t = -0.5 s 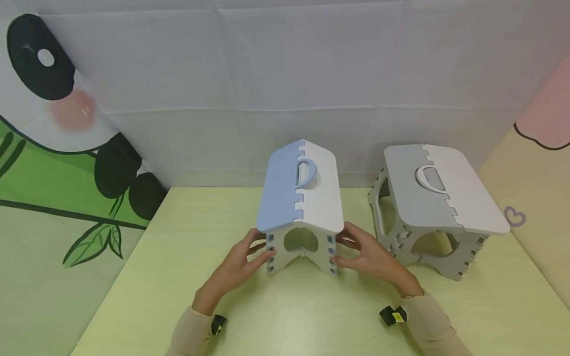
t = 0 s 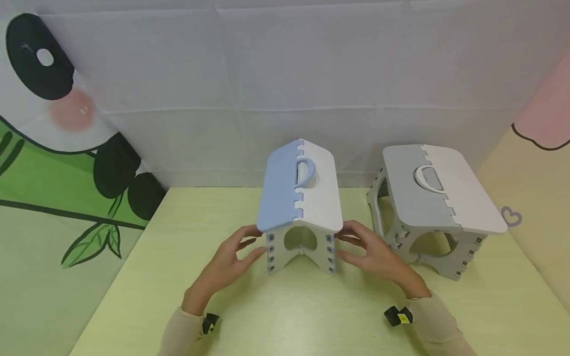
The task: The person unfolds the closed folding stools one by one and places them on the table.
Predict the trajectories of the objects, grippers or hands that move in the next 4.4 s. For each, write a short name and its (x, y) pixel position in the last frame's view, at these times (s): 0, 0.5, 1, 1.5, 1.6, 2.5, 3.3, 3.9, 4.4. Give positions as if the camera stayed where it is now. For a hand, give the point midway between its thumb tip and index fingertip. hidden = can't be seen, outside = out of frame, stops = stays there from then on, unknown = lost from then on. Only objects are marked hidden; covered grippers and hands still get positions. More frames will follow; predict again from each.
left hand: (257, 240) (247, 230) (247, 221) (257, 215) (260, 215) (274, 220) stops
right hand: (327, 242) (339, 223) (342, 212) (332, 210) (330, 211) (312, 220) stops

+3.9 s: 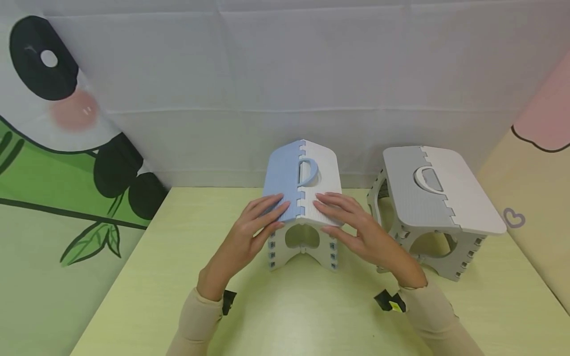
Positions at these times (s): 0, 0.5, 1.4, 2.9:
left hand: (276, 217) (276, 216) (283, 211) (285, 209)

